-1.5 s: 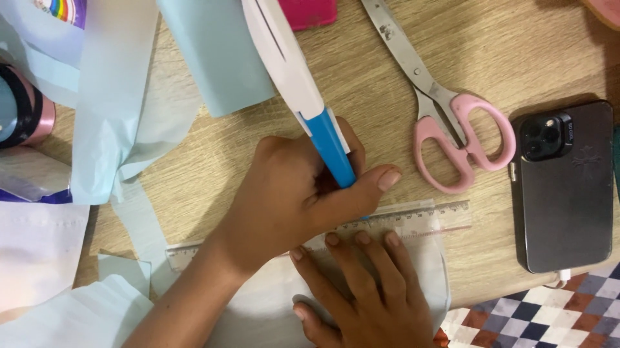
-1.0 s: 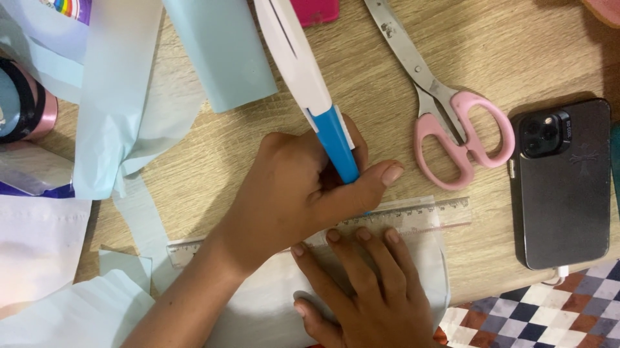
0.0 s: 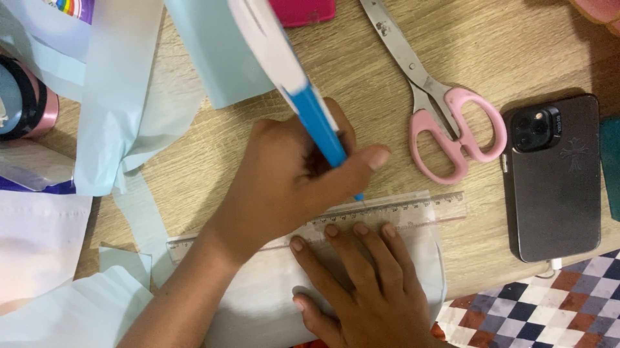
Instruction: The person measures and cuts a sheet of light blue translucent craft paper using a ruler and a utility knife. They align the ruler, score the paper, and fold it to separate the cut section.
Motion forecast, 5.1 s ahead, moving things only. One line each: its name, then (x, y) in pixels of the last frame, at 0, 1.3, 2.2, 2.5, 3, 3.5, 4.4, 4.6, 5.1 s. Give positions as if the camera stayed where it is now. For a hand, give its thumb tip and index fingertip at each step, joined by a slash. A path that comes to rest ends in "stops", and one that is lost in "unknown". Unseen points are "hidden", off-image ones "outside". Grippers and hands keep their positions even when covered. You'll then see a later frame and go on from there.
blue and white utility knife: (295, 85) (320, 288) (341, 282) (341, 282) (312, 297) (279, 311) (274, 317) (275, 314) (202, 342)
clear plastic ruler: (320, 227) (336, 250) (332, 275) (333, 273) (316, 254) (320, 260) (447, 67) (529, 66) (502, 81)
light blue translucent paper sheet: (276, 298) (315, 315) (324, 290) (323, 293) (317, 307) (320, 295) (295, 300) (289, 302) (278, 297)
left hand: (380, 154)/(344, 181) (320, 273)/(325, 275) (359, 264)/(350, 278) (362, 264)/(351, 277) (324, 286)/(331, 285) (309, 269)/(285, 288) (290, 302)/(268, 303) (285, 302)/(267, 298) outside/(182, 337)
right hand: (296, 294)/(295, 245) (371, 252)/(391, 205) (372, 253)/(386, 212) (373, 252)/(387, 211) (368, 261)/(380, 215) (367, 260)/(386, 238) (531, 259)/(515, 223) (583, 289)/(550, 229) (356, 248)/(420, 203)

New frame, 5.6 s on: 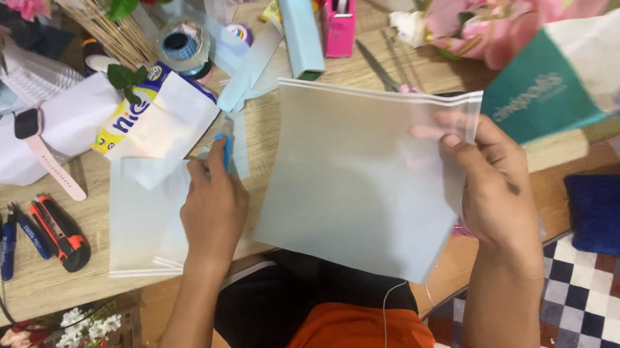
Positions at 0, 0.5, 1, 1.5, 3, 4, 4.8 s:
blue and white utility knife: (223, 155) (228, 181) (221, 208) stops
light blue translucent paper sheet: (363, 179) (503, 341) outside outside outside outside outside
right hand: (446, 137)/(435, 120) outside/(563, 279) outside/(615, 299) outside outside outside outside

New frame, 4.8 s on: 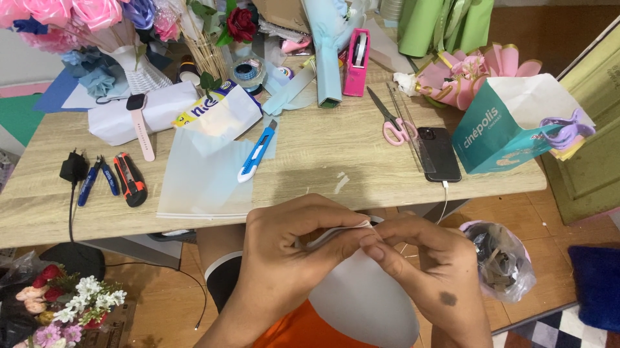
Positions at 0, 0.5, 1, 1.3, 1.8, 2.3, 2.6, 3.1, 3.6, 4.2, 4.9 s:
light blue translucent paper sheet: (360, 295) (359, 300) (340, 276) (326, 252) (312, 214) (316, 208) (320, 209) (324, 167) (328, 179) (333, 242) (334, 281)
left hand: (373, 233)/(366, 223) (367, 234)/(366, 219) (298, 198)/(291, 180) (211, 183)/(201, 171) (215, 194)/(197, 181) (225, 185)/(209, 175) (232, 181)/(218, 169) (258, 107)/(253, 97) (266, 136)/(252, 121) (340, 211)/(329, 205) (335, 242)/(337, 233)
right hand: (370, 248)/(370, 239) (378, 247)/(380, 235) (374, 259)/(373, 242) (409, 224)/(407, 205) (399, 176)/(411, 153) (400, 188)/(407, 165) (407, 184)/(413, 163) (398, 135)/(396, 125) (409, 158)/(404, 151) (394, 197)/(378, 185) (385, 212)/(388, 220)

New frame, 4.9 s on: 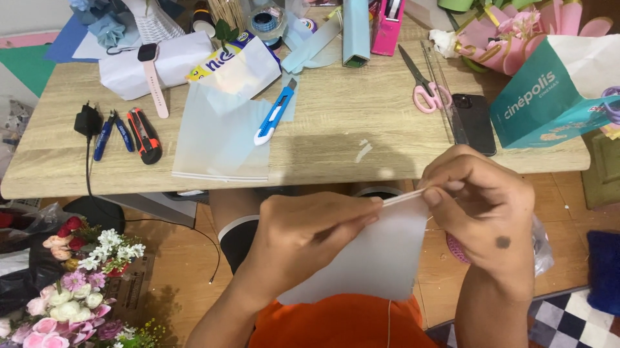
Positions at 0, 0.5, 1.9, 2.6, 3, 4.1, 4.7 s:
light blue translucent paper sheet: (363, 256) (370, 225) (331, 142) (334, 137) (320, 140) (317, 133) (316, 129)
left hand: (368, 215)/(372, 206) (353, 139)/(360, 130) (347, 91)/(352, 95) (339, 79)/(345, 89) (328, 85)/(337, 88) (368, 106)/(338, 86) (358, 124)/(346, 85)
right hand: (425, 186)/(427, 194) (391, 121)/(390, 121) (370, 88)/(369, 83) (369, 83)/(368, 86) (368, 81)/(380, 62) (366, 117)/(378, 61) (362, 142)/(364, 84)

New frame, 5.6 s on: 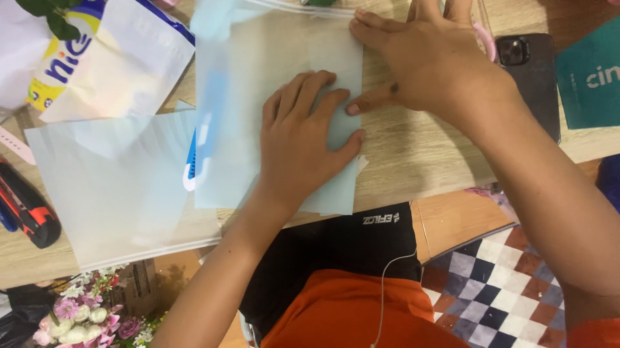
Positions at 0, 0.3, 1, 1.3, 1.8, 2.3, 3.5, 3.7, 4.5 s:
light blue translucent paper sheet: (276, 108) (278, 109) (278, 109) (283, 109) (278, 110) (276, 129) (277, 116) (275, 109) (277, 108)
left hand: (357, 129)/(345, 97) (356, 170)/(337, 109) (378, 157)/(351, 88) (393, 212)/(361, 134) (375, 233)/(352, 183) (361, 224)/(357, 222) (352, 147)/(343, 94) (350, 140)/(342, 87) (357, 133)/(345, 85)
right hand: (342, 113)/(355, 17) (342, 118)/(353, 21) (344, 117)/(350, 21) (348, 116)/(355, 23) (349, 117)/(364, 41) (345, 127)/(354, 34) (362, 117)/(360, 4) (355, 116)/(365, 72) (345, 91)/(358, 54)

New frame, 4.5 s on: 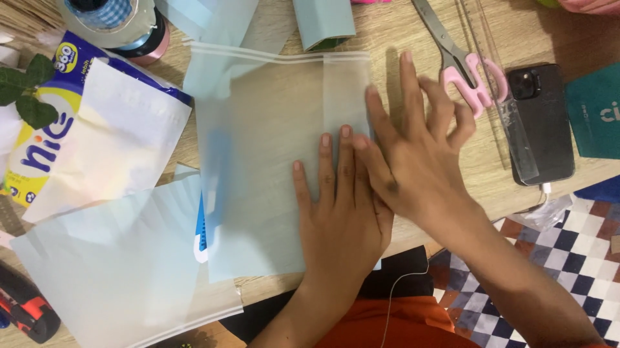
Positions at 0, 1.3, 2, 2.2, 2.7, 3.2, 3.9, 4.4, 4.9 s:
blue and white utility knife: (210, 189) (210, 189) (210, 189) (210, 189) (210, 189) (214, 181) (202, 190) (134, 290) (160, 327)
light blue translucent paper sheet: (289, 162) (287, 167) (288, 165) (289, 165) (293, 167) (296, 169) (314, 171) (333, 191) outside
left hand: (379, 186)/(362, 137) (370, 194)/(359, 140) (371, 199)/(381, 149) (382, 233)/(382, 186) (381, 285)/(382, 247) (232, 247)/(206, 227) (221, 233)/(179, 200) (171, 323)/(177, 294) outside
right hand: (359, 139)/(369, 96) (343, 81)/(373, 81) (370, 103)/(371, 65) (372, 102)/(367, 68) (373, 103)/(369, 68) (378, 106)/(367, 74) (417, 98)/(423, 67) (436, 61)/(434, 42) unknown

